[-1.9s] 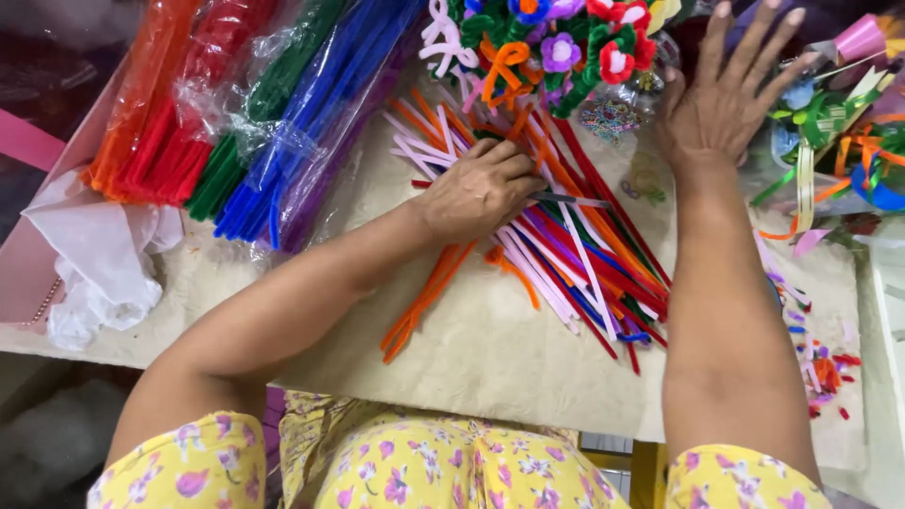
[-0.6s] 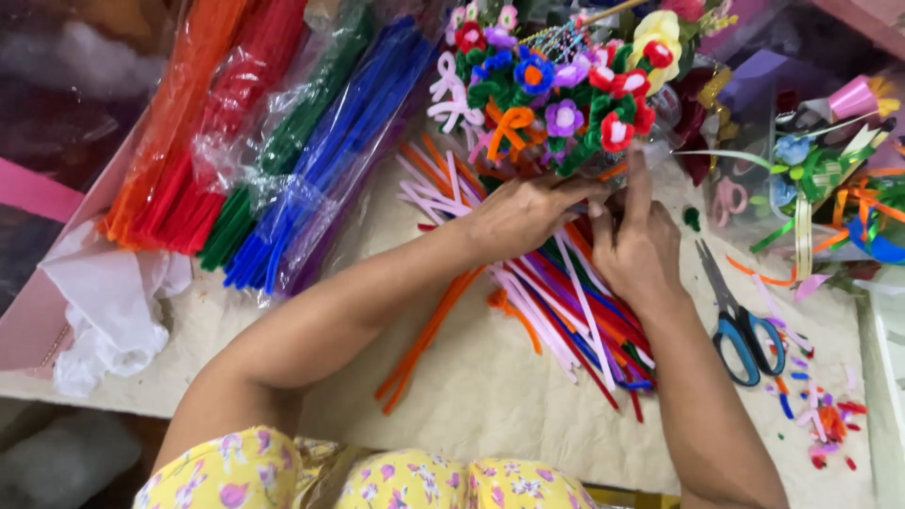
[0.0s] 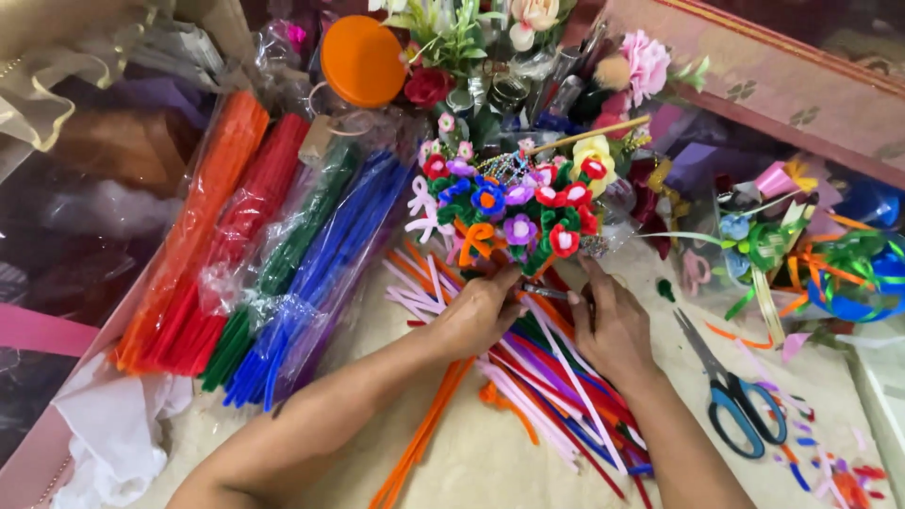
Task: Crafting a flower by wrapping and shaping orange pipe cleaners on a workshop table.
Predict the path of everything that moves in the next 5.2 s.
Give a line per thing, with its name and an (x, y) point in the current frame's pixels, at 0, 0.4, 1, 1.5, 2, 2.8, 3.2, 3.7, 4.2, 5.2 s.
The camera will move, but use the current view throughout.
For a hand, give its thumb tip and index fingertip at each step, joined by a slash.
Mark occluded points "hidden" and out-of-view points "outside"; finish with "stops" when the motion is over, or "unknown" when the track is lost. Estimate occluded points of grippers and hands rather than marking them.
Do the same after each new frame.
clear pen with black cap: (554, 294) (560, 292) (627, 281) (632, 296) (721, 243) (597, 307) (623, 287) (645, 263) (614, 231) (585, 333)
orange pipe cleaner: hidden hidden (576, 287) (622, 275) (634, 269) (620, 278) (614, 290) (605, 308) (641, 304) (629, 319)
left hand: (524, 312)/(527, 277) (524, 305)/(525, 275) (536, 310)/(547, 300) (583, 297)/(590, 282) (534, 310)/(554, 313) (548, 294)/(572, 293) (568, 327)/(573, 309) (579, 323)/(586, 309) (562, 296)/(562, 288) (555, 304)/(576, 298)
right hand: (570, 297)/(582, 258) (558, 302)/(575, 260) (624, 283)/(636, 242) (665, 302)/(631, 250) (729, 252)/(727, 257) (625, 304)/(594, 286) (634, 292)/(600, 246) (602, 314)/(589, 300) (718, 318)/(702, 323) (668, 318)/(645, 308)

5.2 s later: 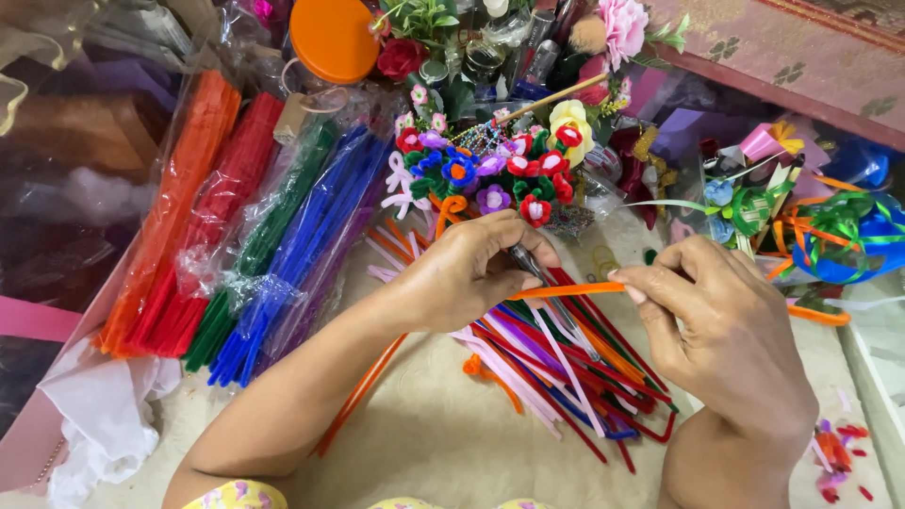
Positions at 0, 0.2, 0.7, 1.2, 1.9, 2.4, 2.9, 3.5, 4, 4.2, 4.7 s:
clear pen with black cap: (557, 304) (572, 311) (576, 319) (554, 279) (578, 245) (563, 251) (589, 320) (561, 252) (581, 309) (571, 288) (559, 241)
orange pipe cleaner: (601, 288) (600, 285) (607, 284) (587, 257) (541, 238) (542, 273) (575, 285) (541, 267) (569, 286) (548, 260) (542, 241)
left hand: (528, 276)/(547, 269) (531, 272)/(551, 266) (549, 287)/(556, 279) (541, 268)/(549, 247) (537, 246)/(537, 208) (542, 245)/(550, 222) (562, 287)/(567, 260) (537, 248)/(534, 225) (550, 279)/(558, 252) (546, 262)/(548, 226) (519, 233)/(512, 212)
right hand: (641, 286)/(618, 277) (644, 281)/(621, 274) (641, 278)/(620, 274) (624, 242)/(617, 247) (543, 258)/(532, 277) (539, 302)/(548, 312) (587, 256)/(577, 285) (534, 297)/(527, 311) (588, 266)/(593, 299) (560, 259)/(545, 276) (538, 277)/(523, 290)

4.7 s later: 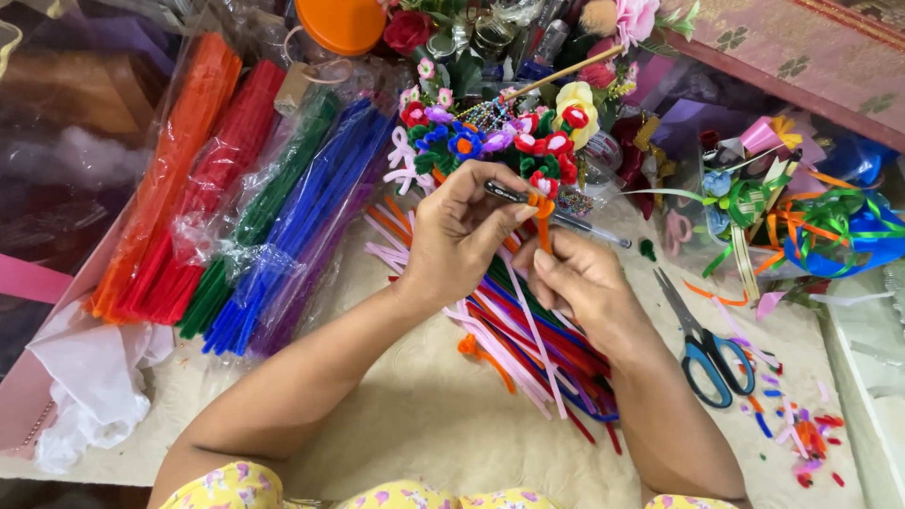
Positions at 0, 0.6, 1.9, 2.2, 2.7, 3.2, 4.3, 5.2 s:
clear pen with black cap: (560, 216) (578, 285) (569, 218) (570, 214) (581, 213) (584, 211) (599, 197) (586, 267)
orange pipe cleaner: (543, 216) (566, 264) (545, 209) (550, 212) (556, 214) (559, 215) (561, 217) (561, 267)
left hand: (520, 207)/(515, 186) (554, 251)/(561, 230) (516, 198)/(510, 176) (528, 207)/(518, 184) (532, 217)/(518, 195) (547, 229)/(534, 206) (534, 225)/(547, 215) (565, 281)/(561, 260)
right hand: (537, 252)/(521, 266) (590, 248)/(589, 273) (574, 236)/(554, 252) (565, 230)/(552, 228) (566, 221)/(555, 217) (565, 226)/(549, 233) (554, 239)/(538, 251) (572, 286)/(559, 304)

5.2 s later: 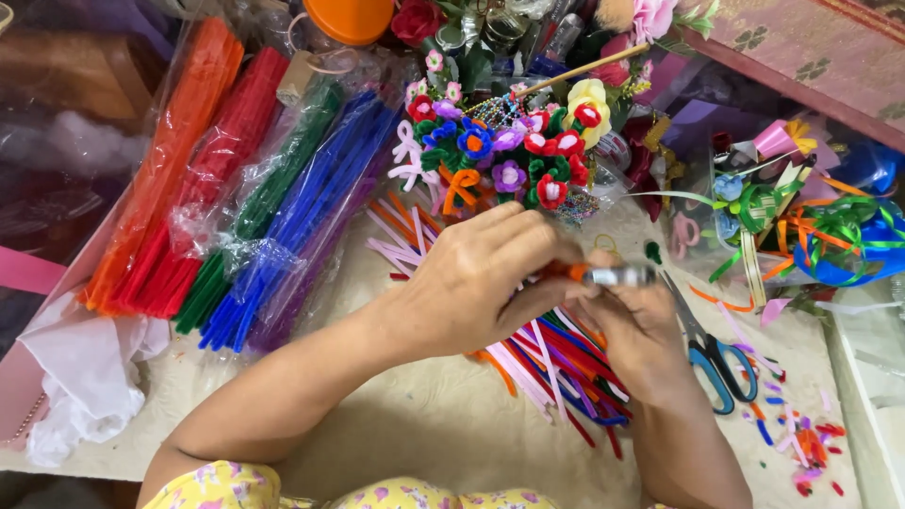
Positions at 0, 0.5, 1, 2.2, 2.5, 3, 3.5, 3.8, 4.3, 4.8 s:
clear pen with black cap: (601, 274) (517, 293) (625, 225) (635, 195) (639, 207) (654, 244) (622, 276) (609, 258) (613, 255) (581, 286)
orange pipe cleaner: (573, 271) (543, 263) (573, 241) (578, 219) (576, 223) (584, 211) (582, 229) (574, 220) (589, 224) (655, 211)
left hand: (579, 289)/(574, 266) (552, 241)/(557, 228) (548, 253)/(559, 233) (547, 238)/(563, 215) (549, 244)/(561, 216) (557, 241)/(564, 222) (547, 263)/(558, 236) (539, 261)/(550, 235) (542, 264)/(554, 239) (541, 270)/(553, 247)
right hand: (582, 291)/(568, 308) (557, 256)/(557, 276) (584, 241)/(574, 267) (584, 229)/(565, 245) (581, 239)/(560, 239) (572, 226)/(567, 218) (564, 241)/(560, 236) (564, 234)/(557, 233) (560, 233)/(563, 235) (628, 214)/(638, 220)

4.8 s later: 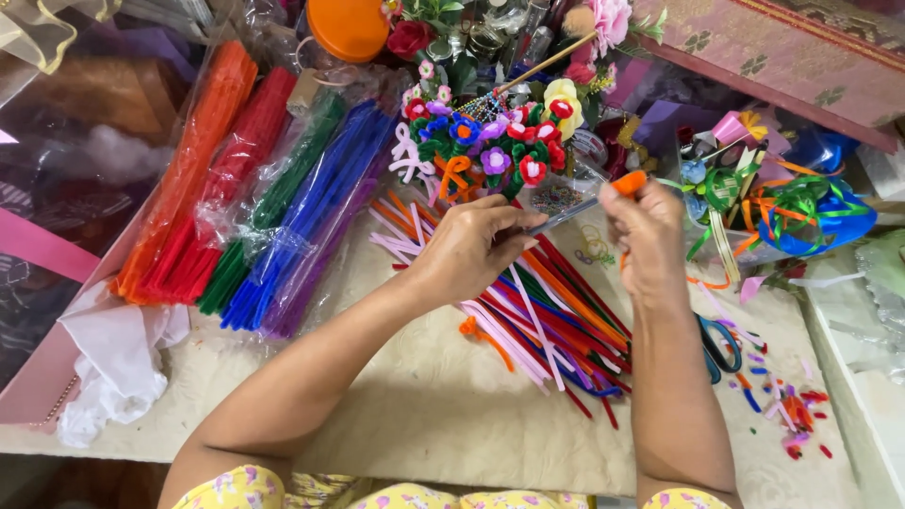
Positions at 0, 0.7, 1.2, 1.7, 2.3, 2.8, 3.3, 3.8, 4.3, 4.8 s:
clear pen with black cap: (560, 216) (518, 233) stops
orange pipe cleaner: (628, 184) (608, 189) (567, 223) (560, 211) (548, 174) (546, 171) (547, 174) (546, 173) (551, 175) (557, 179)
left hand: (531, 238)/(541, 218) (534, 221)/(549, 204) (556, 232)/(589, 194) (545, 213)/(568, 184) (526, 170)/(532, 144) (524, 166)/(528, 144) (526, 171)/(531, 151) (540, 181)/(534, 149) (544, 173)/(542, 151) (547, 179)/(542, 158)
right hand: (604, 188)/(614, 193) (585, 207)/(591, 206) (563, 232)/(553, 243) (556, 234)/(541, 232) (600, 216)/(600, 194) (620, 220)/(588, 222) (602, 220)/(594, 217) (560, 190)/(569, 213) (560, 193)/(564, 215) (563, 195)/(559, 212)

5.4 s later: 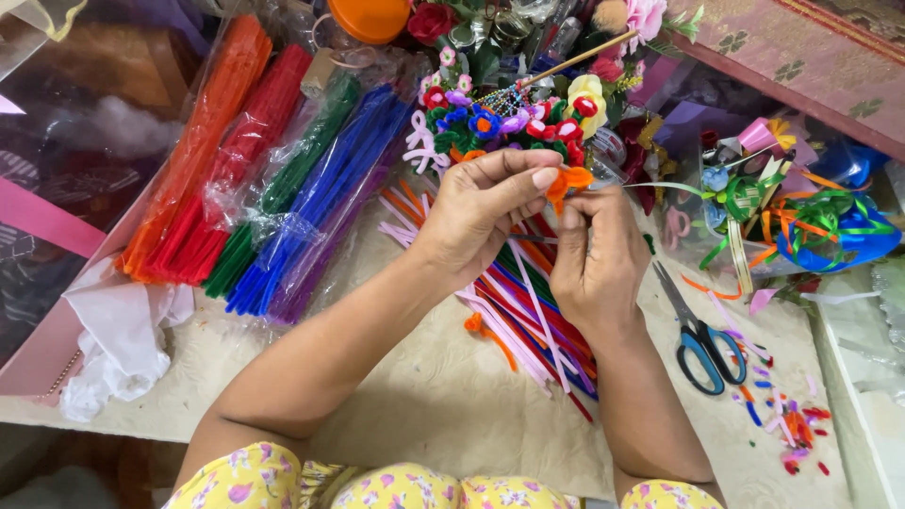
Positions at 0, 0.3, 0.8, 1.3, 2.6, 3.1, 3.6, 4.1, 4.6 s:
orange pipe cleaner: (568, 182) (572, 180) (579, 182) (566, 177) (571, 206) (562, 214) (557, 213) (562, 201) (556, 198)
left hand: (554, 174)/(555, 156) (553, 178)/(556, 157) (558, 185)/(561, 166) (562, 169)/(564, 152) (549, 219)/(555, 205) (547, 216)/(551, 203) (548, 216)/(553, 206) (537, 202)/(545, 197) (537, 193)/(539, 188)
right hand: (575, 206)/(565, 205) (587, 205)/(576, 201) (591, 203)/(582, 209) (561, 194)/(566, 195) (617, 179)/(606, 204) (591, 201)/(578, 215) (569, 215)/(566, 232) (612, 194)/(604, 223) (601, 220)/(581, 212)

